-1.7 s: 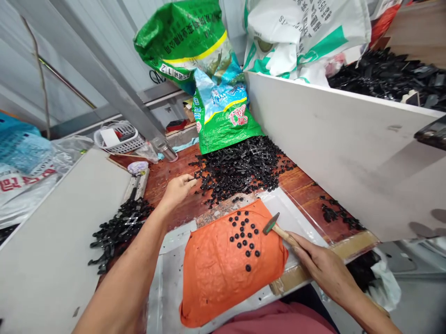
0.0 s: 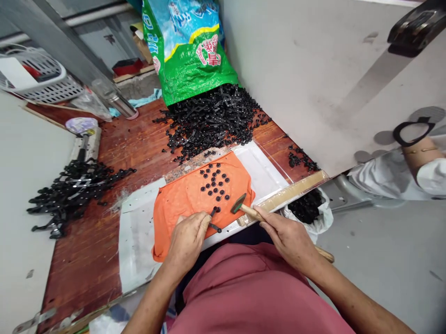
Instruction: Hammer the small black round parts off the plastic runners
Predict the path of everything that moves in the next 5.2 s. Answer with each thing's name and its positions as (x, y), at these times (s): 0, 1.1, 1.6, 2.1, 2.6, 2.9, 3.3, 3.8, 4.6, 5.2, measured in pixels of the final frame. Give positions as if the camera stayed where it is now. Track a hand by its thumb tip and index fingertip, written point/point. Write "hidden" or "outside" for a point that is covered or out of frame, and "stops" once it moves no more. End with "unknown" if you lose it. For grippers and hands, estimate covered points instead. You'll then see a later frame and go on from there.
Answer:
green-headed hammer with wooden handle: (252, 212) (235, 210) (241, 202) (241, 212) (239, 201) (220, 207) (211, 209) (207, 204) (241, 216) (242, 215)
black plastic runner: (212, 222) (212, 223) (212, 220) (213, 222) (207, 221) (212, 231) (185, 243) (188, 239) (206, 226) (204, 225)
left hand: (209, 218)/(204, 234) (210, 216)/(206, 231) (209, 215)/(202, 231) (209, 217)/(201, 232) (203, 216)/(205, 231) (209, 223)/(211, 240) (182, 238)/(185, 253) (185, 236)/(181, 254) (203, 221)/(204, 235) (201, 221)/(204, 230)
right hand: (264, 223)/(254, 207) (251, 217)/(236, 201) (254, 213)/(241, 196) (251, 221)/(241, 206) (244, 217)/(239, 213) (223, 222)/(232, 226) (220, 217)/(224, 222) (215, 212)/(210, 206) (252, 225)/(242, 210) (252, 224)/(242, 211)

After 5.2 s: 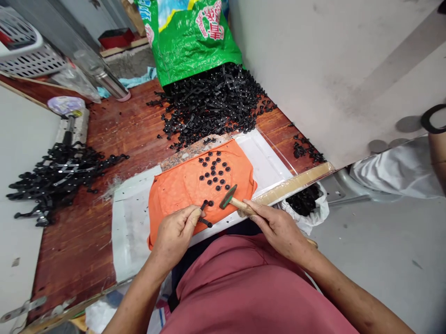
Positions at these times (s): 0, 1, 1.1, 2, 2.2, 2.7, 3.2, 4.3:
green-headed hammer with wooden handle: (243, 206) (231, 205) (230, 203) (247, 187) (250, 186) (251, 186) (226, 173) (211, 184)
black plastic runner: (203, 215) (206, 218) (206, 218) (183, 189) (187, 180) (192, 179) (193, 178) (184, 200)
left hand: (200, 211)/(203, 221) (202, 210)/(200, 225) (202, 210)/(201, 224) (183, 193)/(191, 188) (188, 181)/(193, 186) (192, 180)/(194, 184) (193, 181)/(194, 183) (183, 182)/(188, 181)
right hand: (253, 216)/(243, 201) (248, 212)/(233, 195) (245, 212)/(231, 195) (260, 199)/(251, 181) (261, 197)/(254, 181) (261, 197)/(254, 181) (239, 183)/(228, 166) (216, 199)/(215, 201)

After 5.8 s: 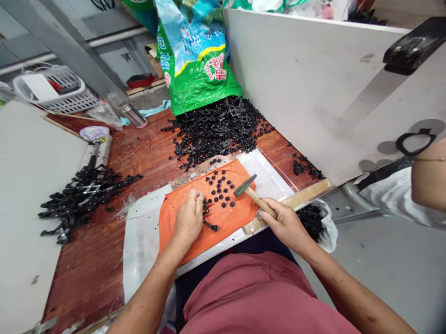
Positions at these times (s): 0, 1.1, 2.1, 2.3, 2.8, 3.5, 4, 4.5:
green-headed hammer with wooden handle: (259, 201) (231, 197) (240, 186) (263, 181) (261, 185) stops
black plastic runner: (207, 216) (211, 213) (211, 216) (165, 199) hidden hidden hidden hidden
black plastic runner: hidden hidden hidden hidden hidden (186, 141) (193, 191) (198, 190)
left hand: (202, 196)/(202, 204) (205, 193)/(206, 198) (206, 194)/(207, 198) (156, 183)/(158, 185) (173, 148)/(176, 150) (183, 140)/(189, 147) (190, 185)/(193, 198) unknown
right hand: (261, 214)/(256, 209) (245, 203)/(234, 188) (252, 196)/(242, 179) (271, 191)/(263, 178) (269, 192)/(261, 181) (267, 194)/(261, 185) stops

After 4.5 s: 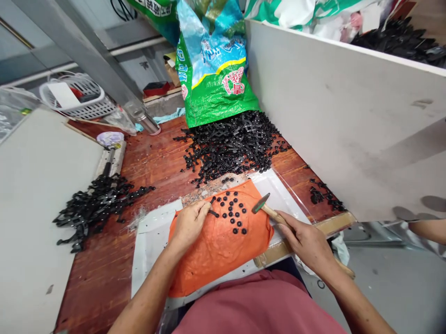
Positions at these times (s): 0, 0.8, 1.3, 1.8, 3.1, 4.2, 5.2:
green-headed hammer with wooden handle: (274, 215) (260, 202) (243, 196) (238, 190) (245, 199) (255, 200) (271, 209)
black plastic runner: (210, 215) (215, 211) (214, 210) (214, 210) (218, 215) (213, 217) (222, 228)
right hand: (281, 224)/(275, 212) (270, 210)/(261, 198) (251, 202)/(242, 192) (244, 199)/(234, 185) (256, 209)/(246, 193) (265, 210)/(256, 193) (279, 218)/(273, 204)

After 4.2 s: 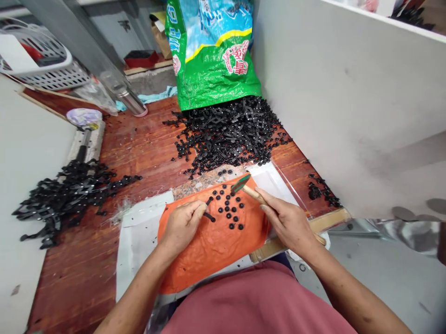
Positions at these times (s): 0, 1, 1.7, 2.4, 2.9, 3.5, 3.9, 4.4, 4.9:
green-headed hammer with wooden handle: (254, 195) (269, 203) (269, 204) (238, 212) (258, 196) (263, 204) (263, 204) (264, 203) (249, 192)
black plastic runner: (208, 212) (217, 223) (216, 223) (216, 223) (206, 217) (197, 208) (201, 192) (202, 193) (204, 194)
left hand: (205, 206)/(207, 218) (213, 217)/(210, 232) (212, 217)/(209, 228) (212, 216)/(211, 226) (202, 213)/(203, 199) (202, 210)/(204, 211) (203, 196)/(204, 198) stops
right hand: (265, 205)/(256, 187) (277, 213)/(271, 198) (277, 215)/(271, 199) (256, 221)/(242, 204) (267, 211)/(259, 191) (272, 215)/(265, 199) (272, 214)/(265, 199) (271, 214)/(265, 198) (261, 203)/(251, 187)

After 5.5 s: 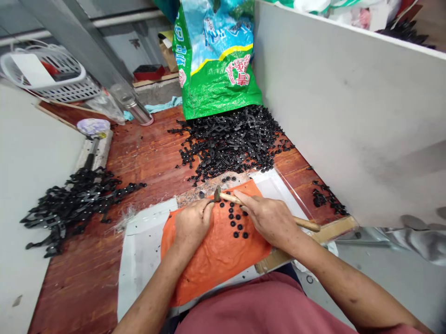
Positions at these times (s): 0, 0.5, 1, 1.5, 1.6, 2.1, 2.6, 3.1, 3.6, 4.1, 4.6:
green-headed hammer with wooden handle: (236, 200) (268, 201) (272, 205) (266, 203) (257, 206) (240, 205) (242, 202) (245, 201) (222, 205) (220, 212) (258, 201)
black plastic runner: (207, 203) (208, 203) (211, 206) (212, 206) (211, 206) (212, 206) (212, 205) (196, 250) (179, 258) (179, 242) (203, 220)
left hand: (211, 203)/(214, 202) (209, 205)/(212, 209) (213, 208)/(214, 208) (214, 208)/(211, 208) (213, 208)/(211, 208) (214, 209)/(211, 210) (213, 208)/(213, 209) (212, 228)/(212, 235) (183, 249)/(191, 250) (183, 244)/(187, 243) (205, 222)/(206, 228)
right hand: (247, 207)/(235, 191) (277, 211)/(270, 194) (280, 215)/(274, 199) (276, 215)/(267, 197) (269, 215)/(259, 198) (254, 215)/(242, 198) (251, 212)/(242, 195) (247, 214)/(243, 215) (225, 204)/(228, 207) (224, 212)/(225, 211) (266, 212)/(258, 199)

